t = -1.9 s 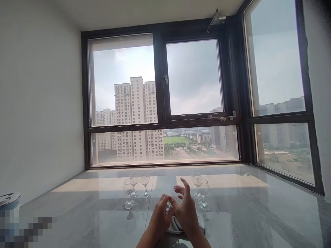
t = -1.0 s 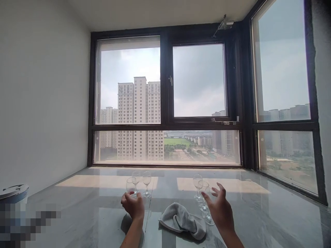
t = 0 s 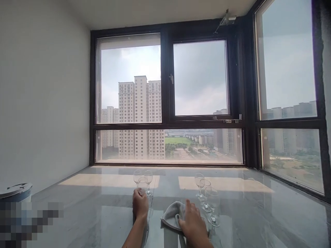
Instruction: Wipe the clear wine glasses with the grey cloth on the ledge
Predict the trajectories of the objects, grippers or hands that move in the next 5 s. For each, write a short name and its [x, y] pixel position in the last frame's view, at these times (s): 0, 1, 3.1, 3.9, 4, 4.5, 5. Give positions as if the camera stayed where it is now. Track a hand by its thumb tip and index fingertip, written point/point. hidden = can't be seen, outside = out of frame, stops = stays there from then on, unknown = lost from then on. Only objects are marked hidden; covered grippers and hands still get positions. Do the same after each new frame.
grey cloth: [176, 216] [174, 214] [168, 213] [175, 225] stops
clear wine glass: [143, 191] [169, 203] [157, 192] [175, 201] [177, 201] [186, 193] [186, 193]
left hand: [143, 193]/[142, 189] [166, 206]/[168, 208] [166, 194]/[164, 199] [175, 209]/[175, 205] [175, 209]/[172, 197] [159, 196]/[160, 199] [152, 190]/[153, 187]
right hand: [185, 219]/[185, 199] [176, 200]/[178, 187] [168, 205]/[176, 190] [174, 195]/[184, 186] [175, 193]/[186, 185] [182, 192]/[192, 184] [182, 190]/[191, 188]

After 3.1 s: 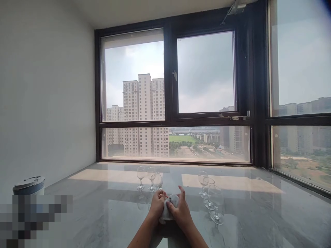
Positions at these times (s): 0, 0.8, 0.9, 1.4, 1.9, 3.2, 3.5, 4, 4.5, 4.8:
grey cloth: [170, 209] [176, 220] [176, 220] [176, 220] [176, 220] [176, 220] [176, 220] [176, 220] [171, 208] [175, 206]
clear wine glass: [159, 188] [176, 197] [178, 198] [188, 190] [190, 190] [188, 185] [189, 185] [187, 181] stops
clear wine glass: [152, 178] [152, 178] [152, 178] [152, 178] [152, 178] [161, 184] [162, 186] [158, 184] [163, 183] [172, 196]
left hand: [168, 191]/[166, 195] [177, 205]/[177, 201] [177, 205]/[174, 193] [161, 192]/[162, 194] [154, 186]/[156, 183] [161, 192]/[162, 189] [162, 192]/[163, 191] [159, 190]/[160, 190] [162, 189]/[164, 192] [171, 199]/[173, 202]
right hand: [170, 201]/[178, 186] [176, 191]/[186, 183] [178, 189]/[188, 182] [184, 189]/[194, 181] [184, 187]/[194, 185] [185, 185]/[193, 185] [183, 186]/[191, 185] [172, 205]/[176, 194] [179, 209]/[177, 190] [179, 199]/[184, 184]

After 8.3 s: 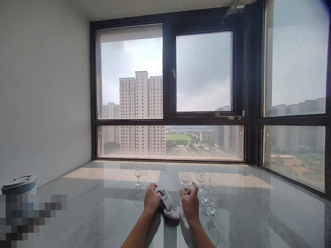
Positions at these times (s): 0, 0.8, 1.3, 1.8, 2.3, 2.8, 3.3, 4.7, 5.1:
grey cloth: [170, 205] [167, 206] [161, 203] [160, 202] [163, 202] [171, 188] [171, 188] [168, 203] [167, 205]
clear wine glass: [138, 176] [138, 176] [138, 177] [146, 177] [151, 180] [164, 185] [164, 187] [165, 182] [165, 182]
left hand: [157, 193]/[157, 187] [150, 187]/[150, 183] [145, 184]/[146, 181] [148, 183]/[148, 183] [152, 185]/[153, 186] [158, 190]/[161, 191] [161, 196]/[163, 199] [173, 192]/[170, 187] [170, 195]/[169, 192]
right hand: [183, 188]/[191, 182] [185, 190]/[190, 181] [168, 208]/[166, 195] [170, 213]/[169, 185] [173, 210]/[170, 186] [178, 195]/[178, 182] [178, 195]/[176, 184] [173, 197]/[175, 182] [173, 197]/[175, 182]

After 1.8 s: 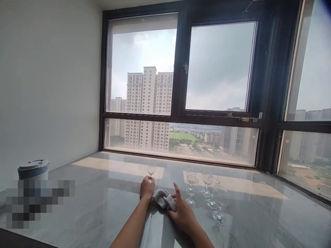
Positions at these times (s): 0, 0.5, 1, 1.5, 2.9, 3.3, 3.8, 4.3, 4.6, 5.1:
grey cloth: [164, 200] [168, 200] [179, 187] [179, 187] [177, 204] [176, 206] [175, 210] stops
clear wine glass: [151, 173] [156, 176] [169, 183] [169, 185] [171, 180] [170, 180] [180, 195] [195, 199] [193, 201] [193, 202]
left hand: [152, 179]/[152, 179] [156, 181]/[157, 182] [162, 187]/[165, 188] [166, 194]/[167, 197] [178, 190]/[175, 186] [175, 193]/[174, 190] [182, 206]/[182, 203] [172, 198]/[173, 190] [170, 197]/[171, 193] [171, 195]/[171, 193]
right hand: [174, 212]/[174, 183] [177, 209]/[175, 184] [184, 195]/[184, 182] [183, 194]/[182, 183] [178, 195]/[182, 181] [178, 196]/[182, 181] [178, 192]/[189, 179] [190, 188]/[209, 181] [191, 188]/[208, 183] [191, 191]/[208, 184]

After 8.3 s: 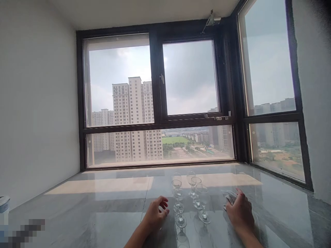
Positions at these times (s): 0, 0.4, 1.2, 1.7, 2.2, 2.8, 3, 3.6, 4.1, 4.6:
clear wine glass: [180, 208] [180, 208] [137, 190] stops
clear wine glass: [177, 193] [177, 193] [177, 193] [177, 193] [177, 195] [162, 195] [158, 196] [137, 195] [132, 198] [132, 198]
left hand: [168, 210]/[169, 203] [184, 230]/[183, 220] [138, 200]/[139, 203] [146, 200]/[145, 204] [183, 231]/[184, 209] [170, 219]/[168, 207] [165, 214]/[164, 209] [144, 206]/[144, 210] [138, 215]/[139, 211] [181, 217]/[180, 202]

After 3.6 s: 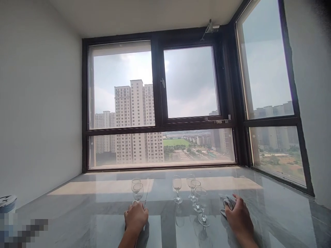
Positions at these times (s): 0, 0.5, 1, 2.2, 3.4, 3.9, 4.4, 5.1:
clear wine glass: [177, 189] [177, 189] [177, 189] [127, 210] [128, 215] stops
clear wine glass: [202, 207] [202, 207] [202, 207] [202, 207] hidden hidden [108, 212] [120, 194]
left hand: [145, 208]/[144, 212] [138, 217]/[139, 213] [181, 220]/[180, 205] [128, 238]/[132, 225] unknown

